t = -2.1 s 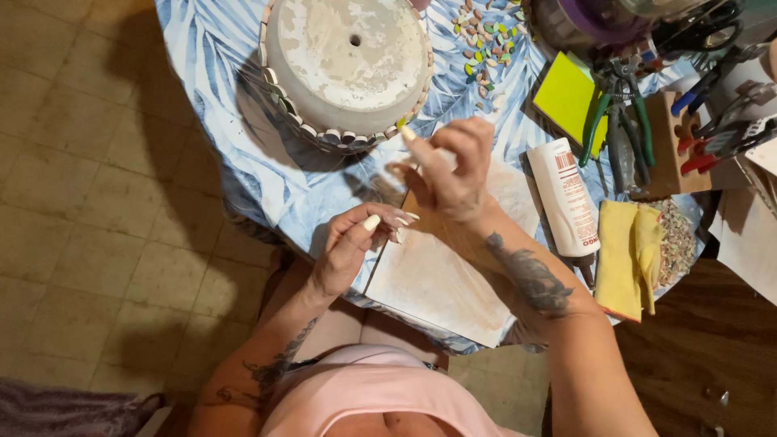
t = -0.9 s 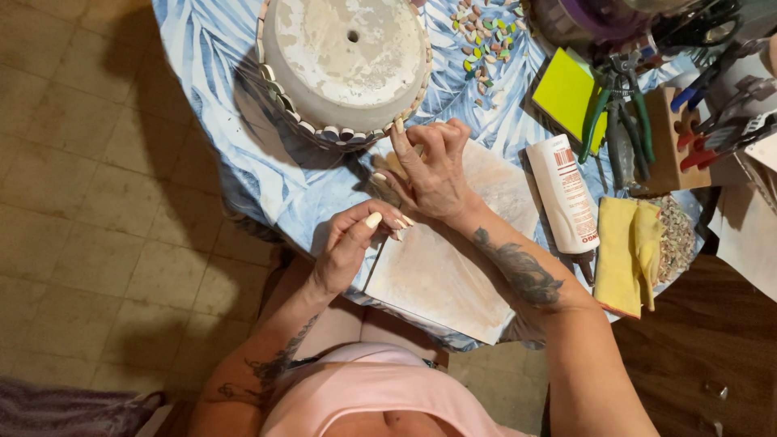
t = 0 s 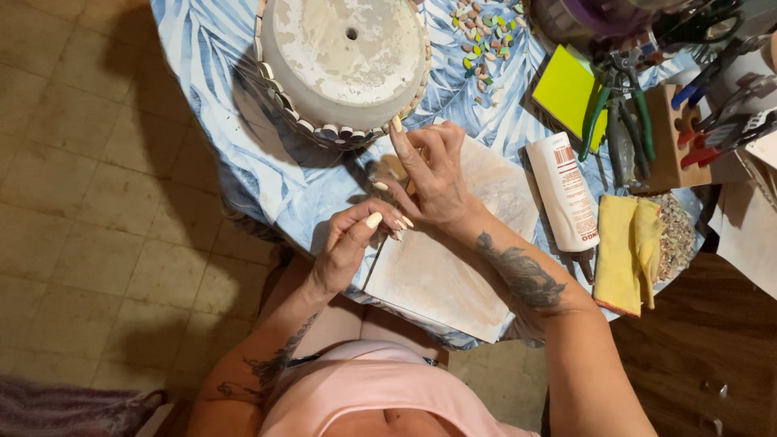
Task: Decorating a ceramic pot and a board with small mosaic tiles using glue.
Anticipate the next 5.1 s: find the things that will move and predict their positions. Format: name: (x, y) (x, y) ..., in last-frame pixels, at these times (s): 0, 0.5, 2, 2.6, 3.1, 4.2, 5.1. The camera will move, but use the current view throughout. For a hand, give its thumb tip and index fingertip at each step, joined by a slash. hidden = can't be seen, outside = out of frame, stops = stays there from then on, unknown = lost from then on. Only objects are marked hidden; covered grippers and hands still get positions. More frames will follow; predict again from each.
left hand: (374, 217)/(397, 225) (375, 217)/(398, 227) (376, 218)/(399, 230) (405, 223)/(418, 234) (412, 214)/(424, 229) (415, 206)/(425, 221) (411, 208)/(420, 224)
right hand: (378, 181)/(388, 126) (387, 186)/(396, 131) (406, 166)/(412, 130) (553, 51)/(546, 41) (560, 36)/(546, 27) (505, 20)/(504, 22) (491, 23)/(485, 17)

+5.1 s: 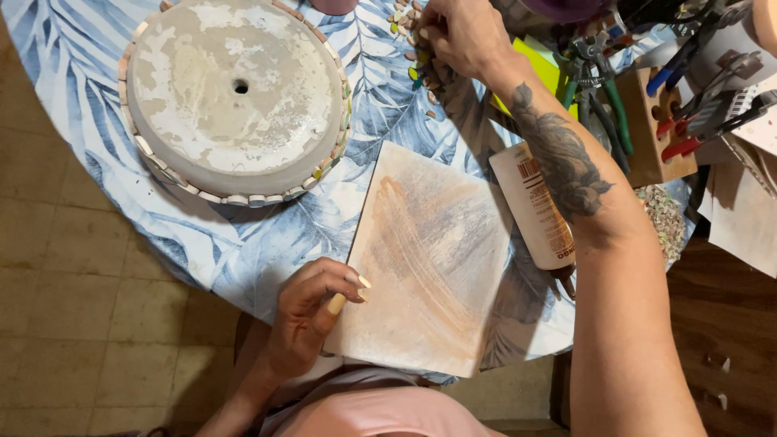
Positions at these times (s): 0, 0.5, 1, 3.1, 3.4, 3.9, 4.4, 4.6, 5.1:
small green mosaic tile: hidden hidden hidden hidden hidden hidden hidden (434, 204) (435, 297)
left hand: (338, 298)/(357, 305) (337, 296)/(354, 305) (330, 297)/(350, 306) (338, 294)/(358, 305) (346, 295)/(362, 308) (351, 296)/(369, 304) (367, 307)/(385, 303) (406, 283)/(413, 248) (429, 311)/(438, 296)
right hand: (433, 33)/(426, 26) (393, 14)/(397, 13) (400, 4)/(411, 4) (407, 3)/(415, 2) (507, 71)/(508, 66) (458, 161)/(453, 150) (435, 131)/(440, 127) (439, 201)/(445, 202) (441, 283)/(440, 283)

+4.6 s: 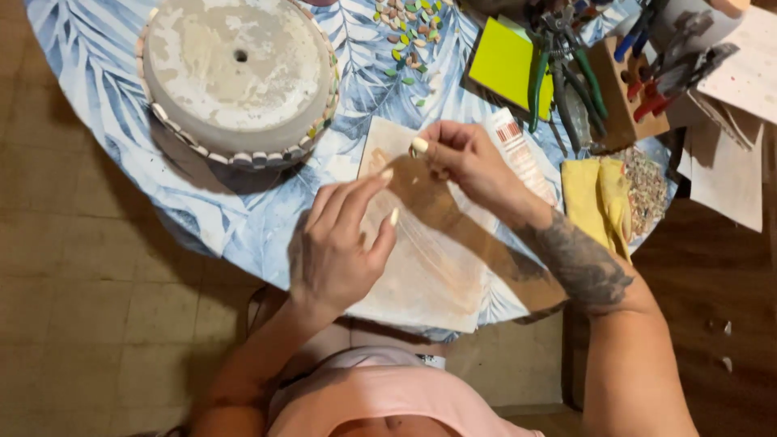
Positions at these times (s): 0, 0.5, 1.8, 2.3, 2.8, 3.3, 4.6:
small green mosaic tile: (413, 152) (419, 231) hidden hidden hidden hidden hidden
left hand: (389, 213)/(391, 176) (413, 242)/(419, 225) (417, 267)/(421, 253) (413, 328)/(408, 286) (413, 338)/(408, 289) (416, 337)/(409, 289) (429, 299)/(428, 268)
right hand: (417, 147)/(423, 150) (423, 220)/(423, 224) (424, 249)/(424, 257) (406, 245)/(418, 247) (449, 292)/(460, 299) (380, 189)/(392, 192) (460, 272)/(468, 275)

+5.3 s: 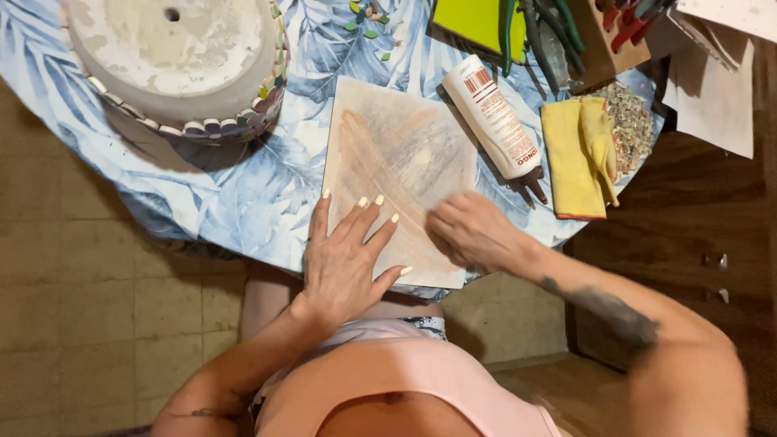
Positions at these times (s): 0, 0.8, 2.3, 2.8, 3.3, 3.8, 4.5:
left hand: (407, 269)/(394, 225) (408, 262)/(395, 223) (411, 226)/(410, 218) (408, 263)/(395, 227) (403, 266)/(392, 227) (398, 266)/(392, 227) (420, 242)/(437, 203)
right hand: (427, 233)/(438, 233) (471, 238)/(474, 229) (421, 210)/(423, 225) (418, 225)/(430, 228) (412, 220)/(420, 217) (349, 133)/(360, 132) (439, 208)/(422, 219)

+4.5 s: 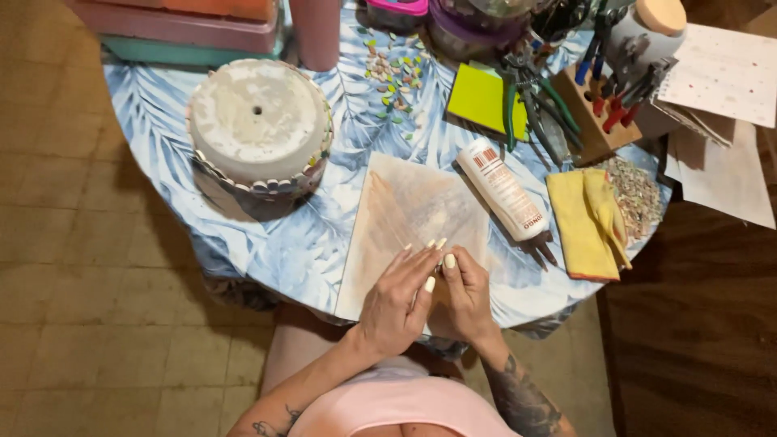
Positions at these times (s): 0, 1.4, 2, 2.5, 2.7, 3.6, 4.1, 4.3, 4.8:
left hand: (431, 284)/(446, 252) (419, 303)/(415, 272) (414, 307)/(415, 272) (422, 298)/(417, 270) (433, 271)/(439, 242) (435, 275)/(430, 250) (417, 308)/(410, 275) (417, 309)/(410, 278) (431, 285)/(442, 255)
right hand: (450, 259)/(435, 268) (387, 205)/(394, 207) (403, 237)/(407, 237) (476, 287)/(481, 287) (455, 255)/(449, 257) (440, 259)/(441, 271) (386, 191)/(392, 192) (405, 243)/(410, 236) (445, 267)/(447, 281)

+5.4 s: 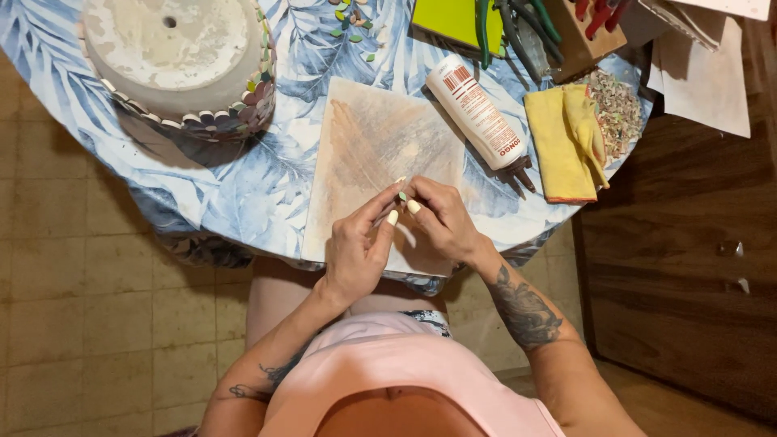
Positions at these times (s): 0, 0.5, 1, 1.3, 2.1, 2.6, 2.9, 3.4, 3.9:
white glue bottle with brown nozzle: (477, 114) (477, 114) (477, 114) (471, 114) (596, 101) (584, 119) (585, 120) (582, 122) (525, 85)
small green mosaic tile: (402, 197) (401, 221) (397, 231) (392, 226) (374, 208) (382, 215) (383, 215) (383, 215) (375, 207)
left hand: (391, 216)/(400, 184) (400, 232)/(395, 220) (394, 236)/(394, 230) (372, 215)/(370, 209) (367, 208)/(360, 209) (375, 214)/(373, 217) (375, 216)/(372, 216) (375, 216)/(373, 219) (370, 210)/(368, 215)
right hand: (406, 201)/(407, 211) (409, 219)/(418, 224) (401, 230)/(409, 227) (460, 143)/(496, 111) (548, 162)/(587, 97) (530, 179)/(592, 137) (529, 178)/(591, 137) (527, 179)/(588, 139) (484, 133)/(532, 82)

